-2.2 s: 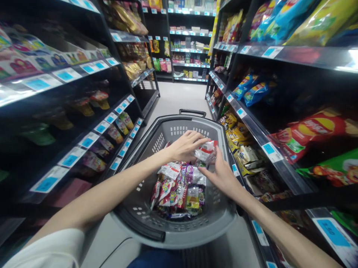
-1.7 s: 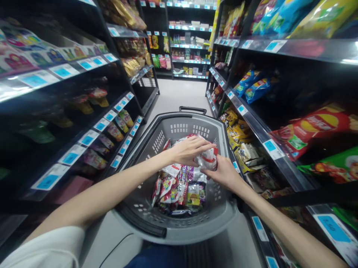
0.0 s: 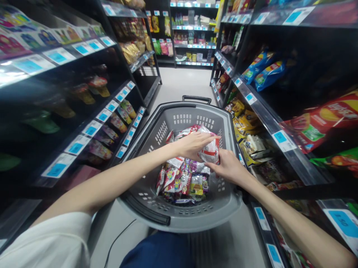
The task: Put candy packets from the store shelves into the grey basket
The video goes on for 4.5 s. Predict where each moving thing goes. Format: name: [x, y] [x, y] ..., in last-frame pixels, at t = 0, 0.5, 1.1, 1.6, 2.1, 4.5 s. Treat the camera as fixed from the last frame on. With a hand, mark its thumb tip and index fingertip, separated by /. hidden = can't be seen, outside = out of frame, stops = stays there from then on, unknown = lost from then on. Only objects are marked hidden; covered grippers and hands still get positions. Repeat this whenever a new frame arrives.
red and white cola candy packet: [210, 150] [210, 150] [203, 145] [203, 147] [201, 145] [186, 134]
left hand: [205, 160]/[221, 137] [204, 160]/[220, 138] [196, 135]/[201, 139] [196, 137]/[198, 138] unknown
right hand: [207, 163]/[210, 163] [210, 162]/[212, 163] [213, 167]/[205, 169] [211, 169]/[209, 174] [208, 171]/[208, 175] [206, 154]/[203, 149]

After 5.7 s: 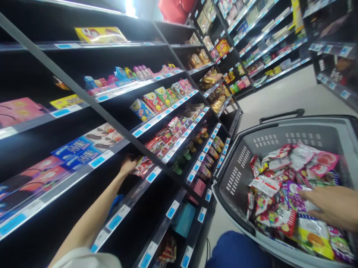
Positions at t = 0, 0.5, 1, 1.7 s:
left hand: [141, 157]/[137, 157] [148, 165]/[147, 159] [148, 166]/[148, 159] [147, 167]/[150, 163]

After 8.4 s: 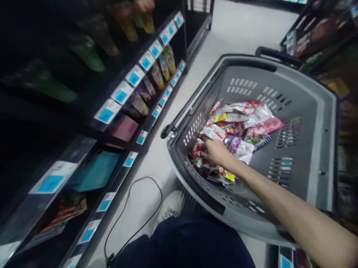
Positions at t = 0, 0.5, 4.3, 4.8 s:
red and white fruit gummy packet: [202, 153] [238, 101] hidden outside
right hand: [202, 152]/[204, 150] [251, 97]/[247, 71] unknown

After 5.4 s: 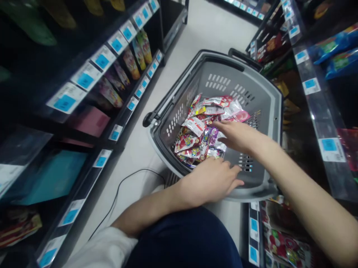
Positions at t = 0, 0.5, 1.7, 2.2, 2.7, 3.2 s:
red and white cola candy packet: [195, 126] [195, 126] [193, 125] [198, 111] [227, 114] [162, 96]
left hand: [243, 184]/[231, 173] [241, 186]/[226, 177] [242, 189]/[226, 185] [244, 179]/[230, 175] [243, 138]/[213, 78] unknown
right hand: [220, 135]/[212, 128] [201, 142]/[198, 139] [198, 143]/[197, 141] [212, 116]/[208, 113] [283, 113]/[253, 97] [237, 132]/[199, 76]

